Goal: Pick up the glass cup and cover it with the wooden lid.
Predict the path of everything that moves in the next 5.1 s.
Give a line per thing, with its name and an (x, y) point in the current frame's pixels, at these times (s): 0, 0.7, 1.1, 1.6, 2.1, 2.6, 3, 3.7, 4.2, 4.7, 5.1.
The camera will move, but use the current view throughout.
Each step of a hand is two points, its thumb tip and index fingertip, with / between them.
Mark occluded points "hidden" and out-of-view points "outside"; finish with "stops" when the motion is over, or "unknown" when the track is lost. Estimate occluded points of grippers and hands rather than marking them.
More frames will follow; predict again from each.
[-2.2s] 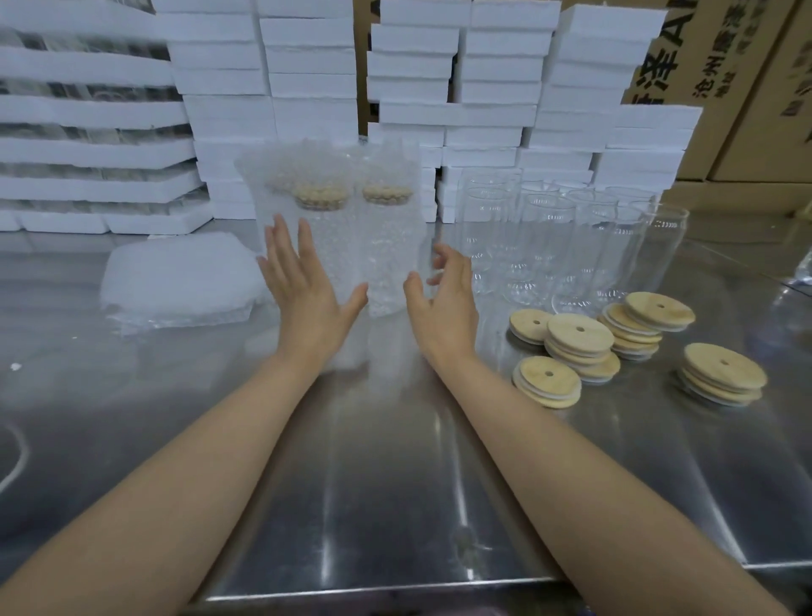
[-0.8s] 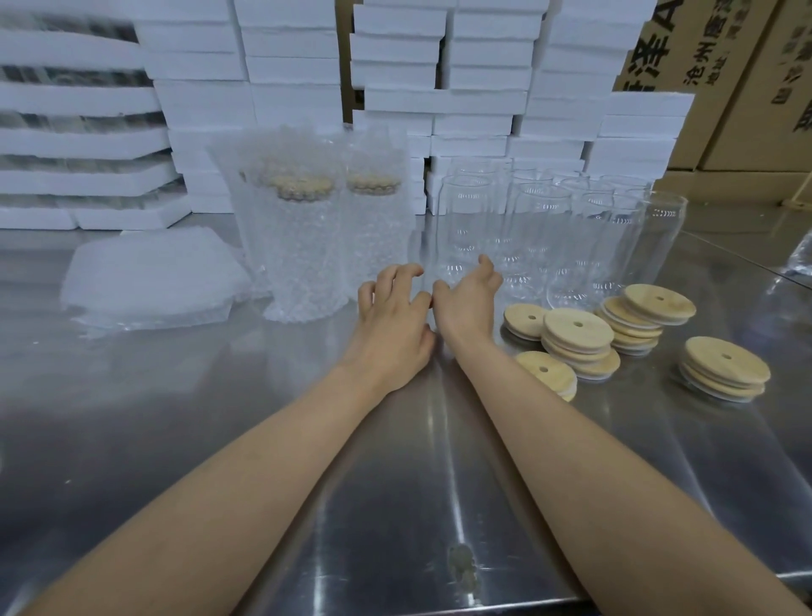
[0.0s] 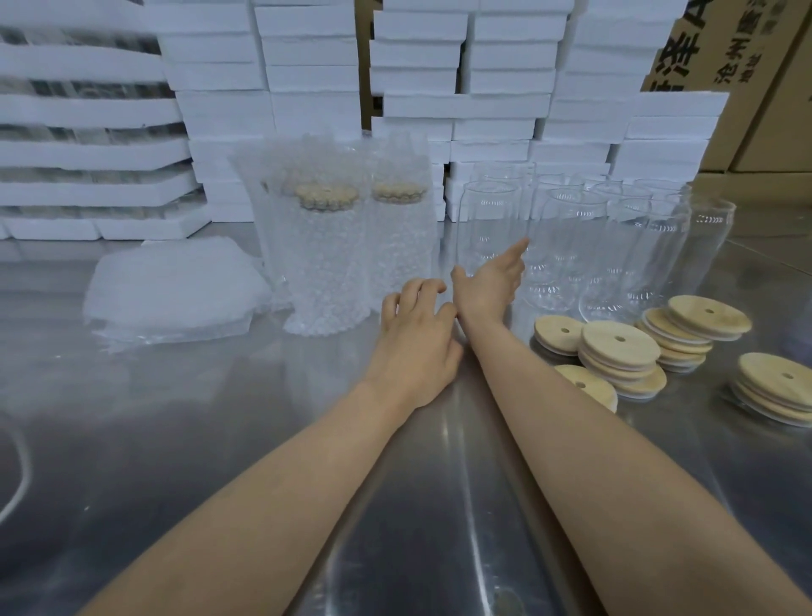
clear glass cup: (488, 239) (460, 259) (447, 260) (430, 263) (417, 293) (443, 269) (455, 273) (441, 270) (430, 267) (438, 265) (417, 276)
left hand: (448, 330)/(450, 307) (440, 295)/(405, 265) (392, 272)/(426, 283) (355, 281)/(404, 298) (382, 286)/(396, 280) (376, 257)/(416, 281) (406, 264)/(415, 286) (452, 305)/(405, 265) (429, 280)/(395, 238) (275, 253)/(273, 229) (233, 323)/(232, 306)
right hand: (454, 265)/(528, 240) (445, 270)/(463, 270) (442, 256)/(417, 266) (402, 318)/(440, 249) (391, 321)/(438, 240) (485, 241)/(418, 269) (496, 238)/(416, 266) (472, 265)/(444, 253) (458, 262)/(438, 247) (452, 263)/(422, 269) (440, 272)/(409, 280)

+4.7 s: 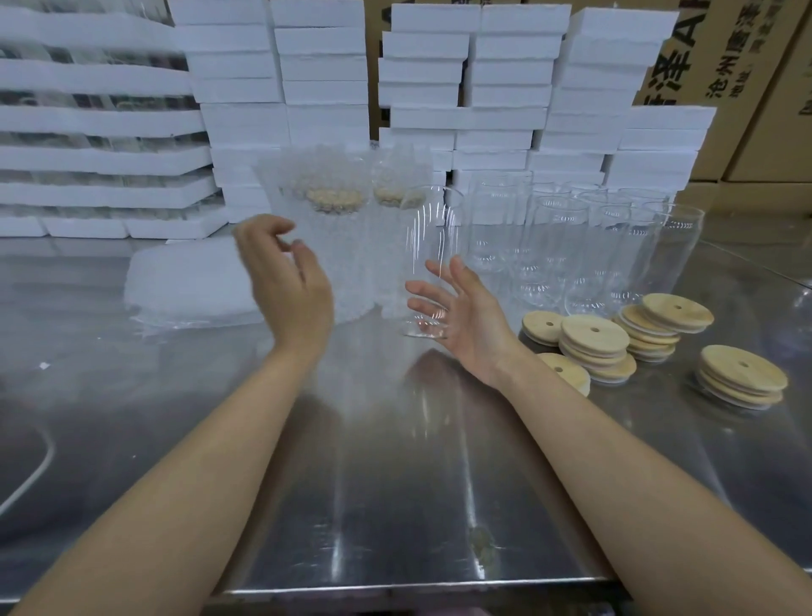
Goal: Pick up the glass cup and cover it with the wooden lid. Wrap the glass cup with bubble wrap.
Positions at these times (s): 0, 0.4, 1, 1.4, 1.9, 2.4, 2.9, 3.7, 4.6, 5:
clear glass cup: (433, 262) (414, 270) (444, 256) (457, 266) (432, 280) (432, 278) (462, 291) (448, 297) (488, 256) (462, 271)
round wooden lid: (543, 325) (543, 325) (543, 325) (543, 325) (543, 325) (532, 332) (523, 229) (449, 230) (548, 231) (525, 245)
bubble wrap bag: (197, 277) (203, 270) (300, 281) (287, 313) (249, 327) (268, 329) (268, 329) (268, 329) (318, 350) (337, 343)
left hand: (293, 249)/(291, 229) (252, 312)/(251, 298) (343, 225)/(341, 236) (400, 298)/(386, 336) (394, 277)/(384, 299) (442, 323)/(397, 274) (468, 350)/(432, 294) (453, 358)/(428, 294) (408, 343)/(407, 346) (375, 271)/(386, 278)
right hand: (446, 260)/(420, 266) (435, 268)/(408, 276) (457, 254)/(432, 257) (447, 266)/(463, 258) (472, 307)/(471, 268) (502, 326)/(505, 325) (508, 207)/(513, 215) (433, 254)/(438, 227) (517, 217)/(536, 233) (484, 230)/(532, 253)

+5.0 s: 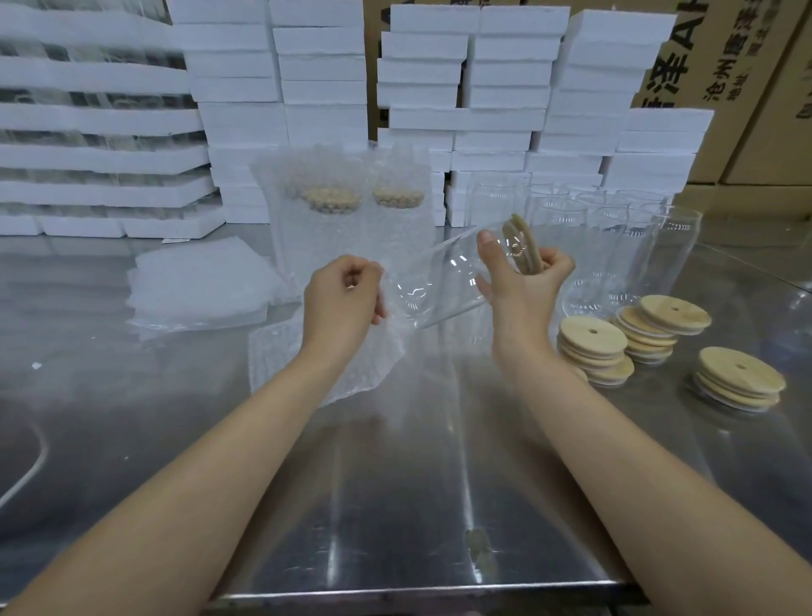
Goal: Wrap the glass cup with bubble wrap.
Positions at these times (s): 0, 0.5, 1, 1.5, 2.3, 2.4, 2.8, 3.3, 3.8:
clear glass cup: (459, 272) (452, 276) (481, 266) (431, 291) (369, 298) (378, 293) (398, 295) (408, 310) (385, 291)
round wooden lid: (523, 245) (517, 252) (559, 264) (483, 262) (413, 267) (406, 254) (386, 225) (409, 243) (375, 227)
bubble wrap bag: (332, 343) (314, 308) (357, 336) (351, 328) (368, 305) (380, 297) (402, 303) (408, 305) (389, 274)
left hand: (372, 271)/(384, 279) (423, 329)/(415, 243) (421, 277)/(408, 234) (457, 331)/(424, 231) (435, 314)/(384, 203) (437, 292)/(368, 201) (375, 201)/(402, 227) (393, 243)/(406, 242) (410, 275)/(397, 234)
right hand: (481, 230)/(530, 254) (483, 233)/(524, 261) (532, 231)/(548, 265) (438, 253)/(495, 264) (438, 262)/(418, 269) (449, 252)/(429, 246) (422, 261)/(405, 254) (451, 245)/(437, 231) (432, 258)/(435, 235)

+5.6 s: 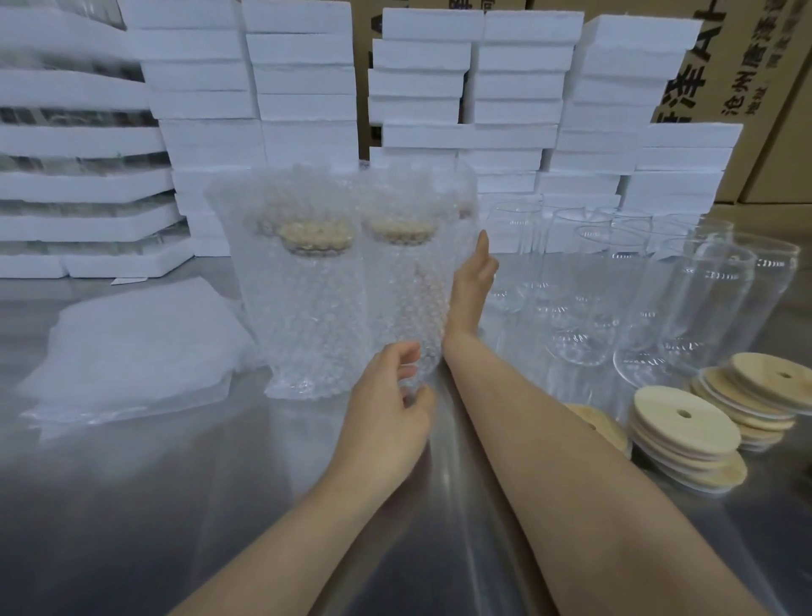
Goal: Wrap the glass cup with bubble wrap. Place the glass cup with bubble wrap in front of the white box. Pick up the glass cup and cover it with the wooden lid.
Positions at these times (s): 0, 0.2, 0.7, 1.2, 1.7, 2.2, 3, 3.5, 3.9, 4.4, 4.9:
clear glass cup: (598, 295) (598, 295) (598, 295) (598, 295) (585, 295) (489, 328) (429, 306) (438, 308) (446, 307) (446, 312) (460, 312)
left hand: (420, 383)/(422, 337) (422, 383)/(425, 340) (418, 378)/(417, 325) (421, 398)/(410, 332) (422, 394)/(413, 338) (514, 425)/(421, 315) (405, 343)/(413, 329) (381, 322)/(420, 340) (442, 354)/(401, 338) (389, 332)/(469, 388) (388, 344)/(437, 357)

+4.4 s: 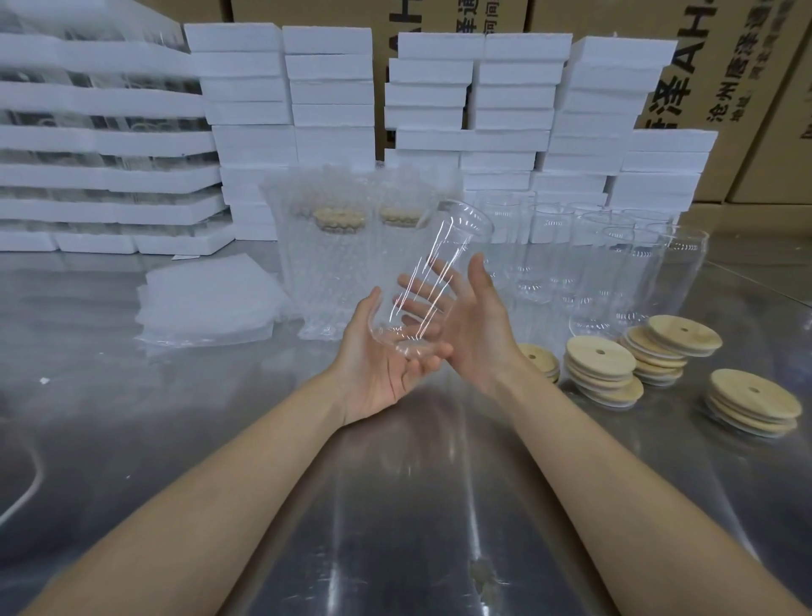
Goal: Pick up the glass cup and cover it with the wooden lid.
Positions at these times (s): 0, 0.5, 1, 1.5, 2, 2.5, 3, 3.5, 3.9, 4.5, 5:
clear glass cup: (431, 277) (442, 277) (419, 303) (480, 270) (468, 287) (418, 305) (421, 309) (448, 317) (445, 320) (442, 318) (436, 314)
round wooden lid: (537, 363) (537, 363) (537, 363) (537, 363) (537, 363) (531, 322) (524, 277) (516, 227) (448, 254) (442, 254) (435, 253)
left hand: (388, 285)/(445, 329) (388, 297)/(425, 311) (380, 285)/(407, 289) (393, 287)/(425, 314) (388, 281)/(416, 299) (446, 340)/(397, 280) (442, 345)/(399, 281) (457, 359)/(425, 295) (463, 365)/(431, 297) (376, 289)/(369, 278) (235, 314)/(239, 328)
right hand: (471, 255)/(425, 260) (402, 311)/(457, 257) (384, 332)/(431, 249) (502, 250)/(427, 270) (498, 238)/(473, 254) (457, 255)/(446, 270) (469, 359)/(469, 339) (520, 212)/(530, 224) (449, 258)/(438, 248) (428, 295)/(453, 238) (413, 302)/(474, 234)

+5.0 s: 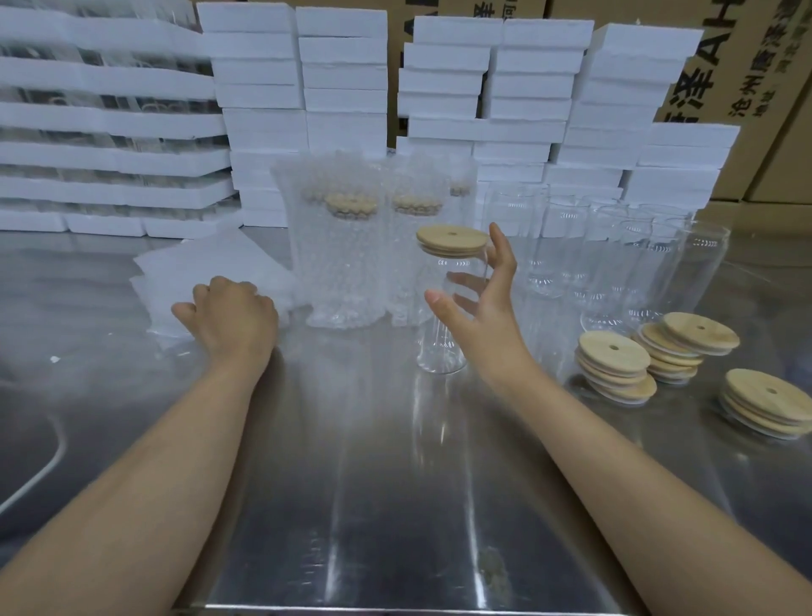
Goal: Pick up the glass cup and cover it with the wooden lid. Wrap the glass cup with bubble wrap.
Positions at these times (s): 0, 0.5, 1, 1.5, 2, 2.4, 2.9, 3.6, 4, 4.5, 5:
clear glass cup: (447, 305) (451, 304) (539, 262) (544, 256) (499, 278) (488, 274) (434, 283) (431, 280) (383, 283) (408, 280) (432, 288)
round wooden lid: (452, 240) (457, 239) (598, 217) (617, 222) (553, 218) (542, 224) (490, 264) (500, 277) (443, 269) (441, 230) (438, 215)
bubble wrap bag: (213, 273) (267, 239) (385, 321) (394, 331) (403, 337) (376, 328) (370, 311) (386, 288) (380, 291) (416, 271) (435, 268)
left hand: (244, 299)/(248, 313) (245, 207)/(255, 206) (425, 331)/(429, 336) (432, 322)/(422, 324) (435, 319)/(426, 332) (415, 260)/(433, 263) (466, 326)/(429, 221) (399, 330)/(388, 246) (406, 329)/(393, 238) (459, 300)/(395, 221) (421, 249)/(423, 237)
right hand: (426, 291)/(490, 223) (428, 289)/(482, 223) (544, 237)/(623, 230) (570, 225)/(627, 236) (509, 246)/(565, 227) (483, 257)/(553, 236) (436, 275)/(497, 279) (457, 267)/(491, 282) (439, 277)/(441, 281) (499, 232)/(524, 233) (444, 283)/(444, 254)

